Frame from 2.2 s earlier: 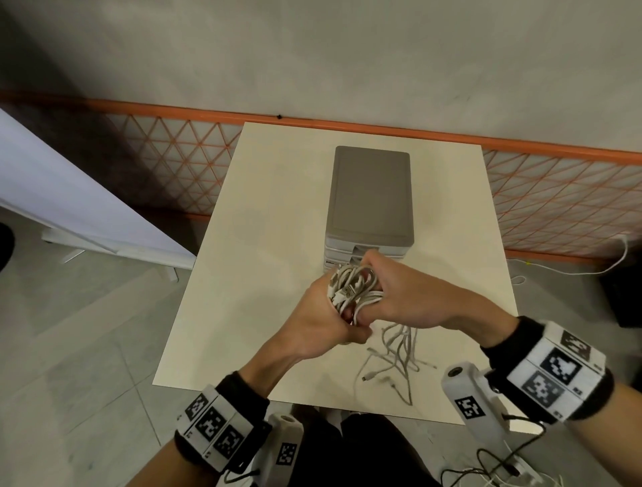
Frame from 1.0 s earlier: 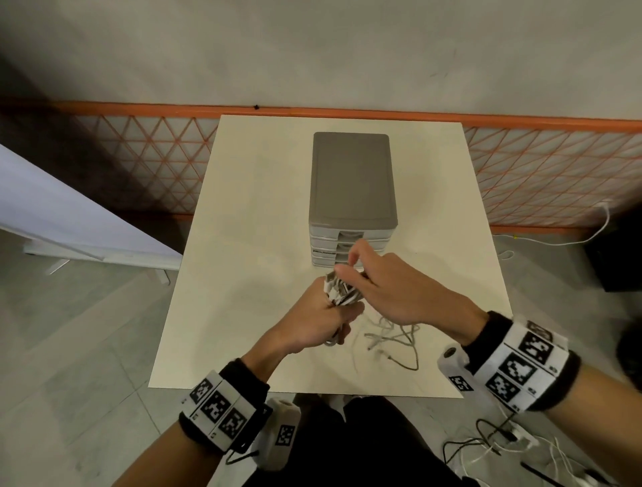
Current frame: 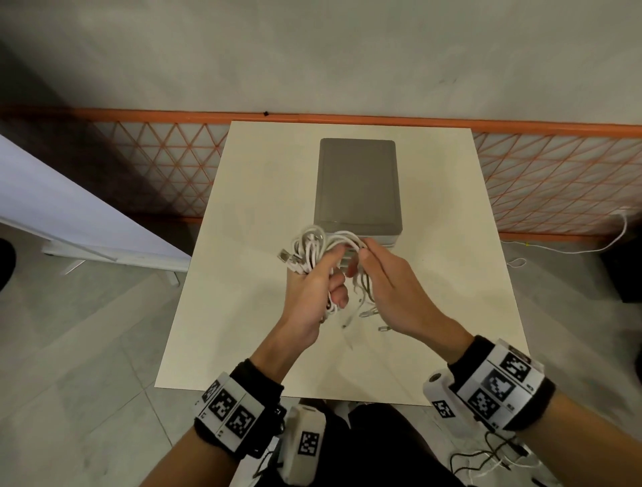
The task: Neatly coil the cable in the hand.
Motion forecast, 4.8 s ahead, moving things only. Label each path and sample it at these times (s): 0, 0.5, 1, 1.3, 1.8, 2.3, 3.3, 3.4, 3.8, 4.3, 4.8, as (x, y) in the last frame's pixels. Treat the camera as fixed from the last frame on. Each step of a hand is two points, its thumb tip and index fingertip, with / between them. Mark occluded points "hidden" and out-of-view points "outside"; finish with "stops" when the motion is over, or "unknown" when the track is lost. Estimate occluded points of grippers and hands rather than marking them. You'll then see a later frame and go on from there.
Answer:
bundle of white cables: (319, 257) (323, 263) (330, 269) (330, 262) (324, 234) (325, 227) (309, 220) (294, 219) (268, 216) (269, 215) (289, 219)
left hand: (346, 253)/(344, 271) (341, 236)/(352, 264) (355, 243)/(357, 249) (357, 246)/(356, 241) (362, 226)/(349, 252) (354, 216)/(353, 233) (341, 206)/(328, 230) (328, 203)/(318, 227) (300, 196)/(293, 222) (301, 196)/(293, 219) (319, 208)/(310, 229)
right hand: (364, 247)/(349, 260) (346, 240)/(326, 244) (344, 259)/(331, 256) (350, 259)/(333, 234) (352, 266)/(335, 256) (352, 260)/(339, 274) (354, 273)/(365, 287) (358, 269)/(352, 279) (332, 281)/(339, 256) (350, 255)/(335, 242) (335, 277)/(337, 280)

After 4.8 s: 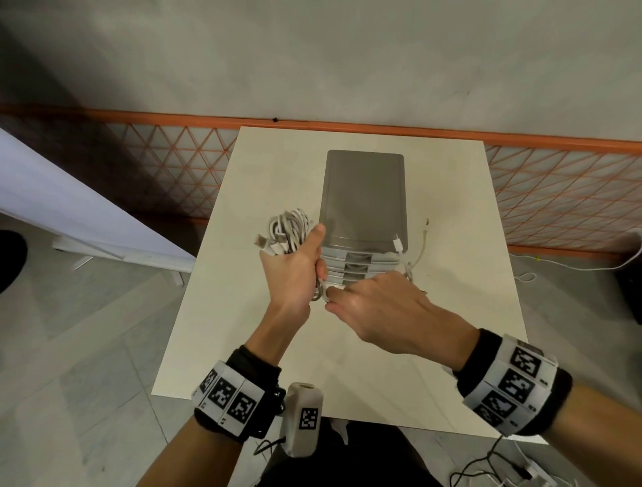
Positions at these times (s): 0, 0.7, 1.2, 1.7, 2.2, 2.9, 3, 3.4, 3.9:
bundle of white cables: (290, 237) (338, 288) (341, 307) (344, 306) (344, 301) (312, 276) (315, 276) (319, 284) (320, 287)
left hand: (322, 227)/(311, 250) (373, 320)/(366, 292) (372, 335)/(370, 315) (364, 326)/(361, 321) (358, 318)/(353, 319) (337, 279)/(334, 285) (342, 271)/(337, 284) (344, 290)/(341, 287) (344, 295)/(350, 279)
right hand: (335, 300)/(337, 300) (357, 301)/(366, 305) (355, 314)/(360, 313) (354, 310)/(343, 284) (366, 291)/(355, 285) (348, 261)/(348, 279) (347, 259)/(343, 276) (346, 269)/(321, 276) (342, 273)/(316, 261)

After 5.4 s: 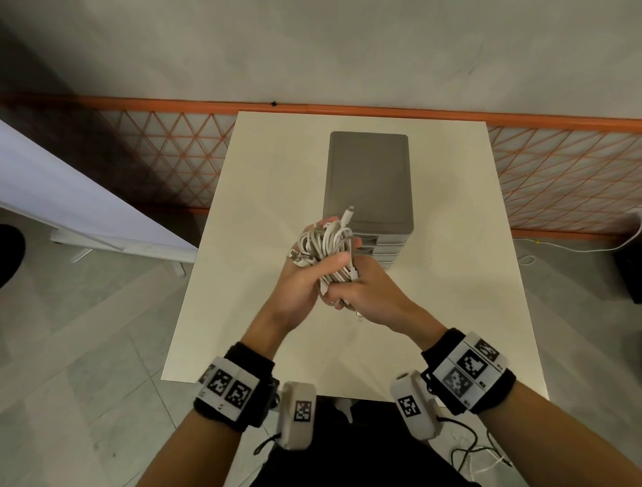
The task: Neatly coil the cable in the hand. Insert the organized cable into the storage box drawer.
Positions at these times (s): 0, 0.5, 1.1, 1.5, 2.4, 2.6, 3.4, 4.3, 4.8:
bundle of white cables: (330, 253) (332, 256) (335, 252) (336, 256) (350, 288) (351, 294) (349, 296) (347, 353) (351, 293)
translucent plastic drawer: (379, 265) (379, 265) (379, 265) (379, 265) (379, 265) (379, 265) (356, 261) (356, 291) (357, 299)
left hand: (348, 255)/(343, 229) (347, 261)/(342, 213) (344, 236)/(343, 206) (347, 243)/(348, 215) (348, 242)/(342, 218) (340, 236)/(346, 224) (331, 235)/(344, 223) stops
right hand: (332, 297)/(329, 290) (326, 299)/(327, 293) (317, 299)/(329, 233) (326, 287)/(328, 240) (360, 297)/(358, 270) (364, 305)/(357, 271) (356, 307)/(355, 262) (362, 369)/(351, 318) (360, 308)/(365, 286)

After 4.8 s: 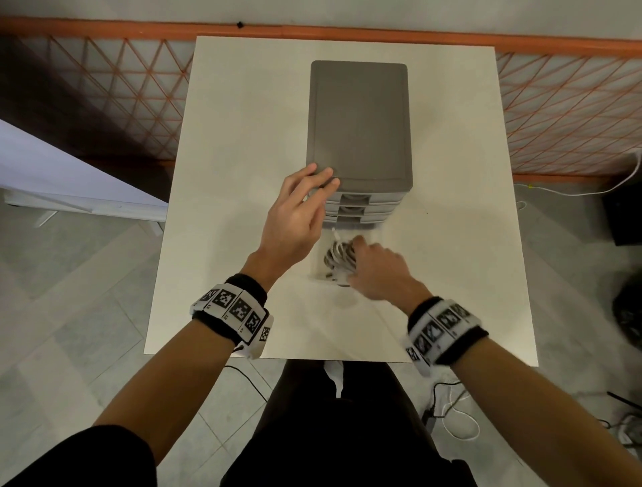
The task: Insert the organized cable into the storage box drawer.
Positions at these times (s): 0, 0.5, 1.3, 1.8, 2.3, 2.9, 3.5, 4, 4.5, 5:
bundle of white cables: (341, 258) (341, 252) (342, 243) (345, 243) (347, 243) stops
left hand: (318, 198)/(332, 180) (333, 260)/(338, 236) (318, 266)/(330, 238) (323, 254)/(330, 235) (332, 262)/(330, 235) (344, 264)/(342, 230) (334, 253)/(337, 236) (341, 259)/(336, 232) (347, 269)/(341, 238) (351, 270)/(342, 237)
right hand: (351, 274)/(356, 249) (340, 245)/(337, 239) (335, 254)/(346, 232) (359, 245)/(358, 226) (360, 248)/(361, 229) (372, 241)/(364, 236) (362, 253)/(365, 232) (375, 252)/(366, 233) (358, 261)/(368, 234) (356, 254)/(365, 229)

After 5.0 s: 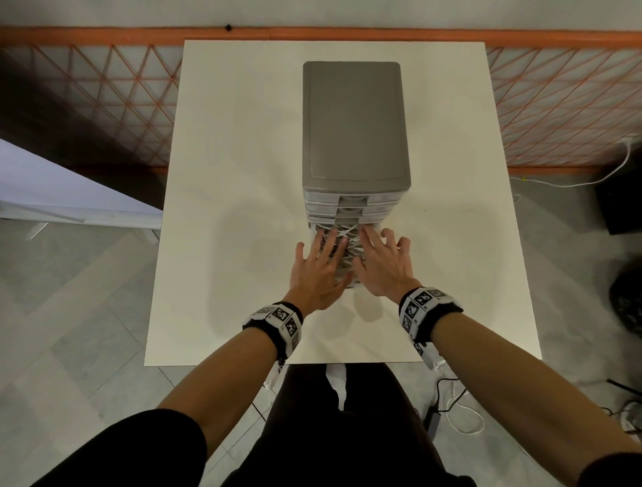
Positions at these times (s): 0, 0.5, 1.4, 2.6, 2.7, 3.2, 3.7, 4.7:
translucent plastic drawer: (349, 261) (349, 261) (349, 261) (347, 249) (347, 244) stops
left hand: (351, 271)/(341, 239) (337, 255)/(341, 240) (339, 262)/(341, 246) (321, 190)/(324, 176) (321, 190)/(325, 176) (320, 192)/(324, 178) (335, 268)/(332, 233) (353, 261)/(337, 224)
right hand: (355, 255)/(363, 229) (366, 247)/(363, 243) (358, 265)/(354, 238) (348, 276)/(339, 277) (348, 269)/(340, 270) (348, 255)/(341, 258) (366, 270)/(365, 233) (365, 268)/(359, 236)

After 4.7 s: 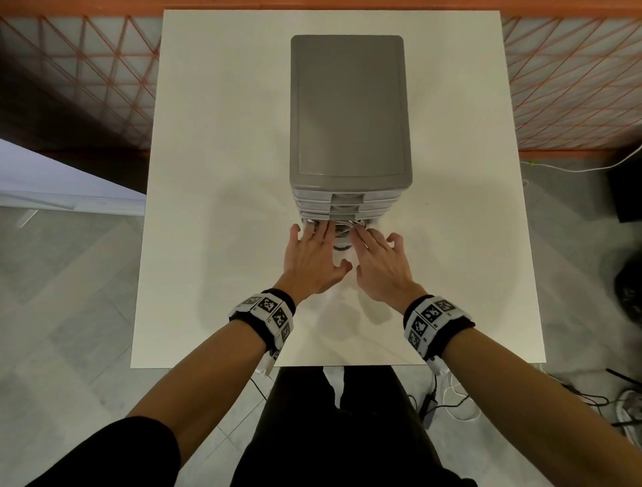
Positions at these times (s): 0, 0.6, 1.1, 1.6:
translucent plastic drawer: (342, 236) (342, 236) (342, 231) (342, 221)
left hand: (349, 260)/(332, 219) (311, 201)/(309, 173) (313, 190)/(308, 165) (312, 192)/(309, 166)
right hand: (362, 267)/(356, 232) (342, 279)/(342, 289) (345, 245)/(332, 248) (345, 229)/(334, 236)

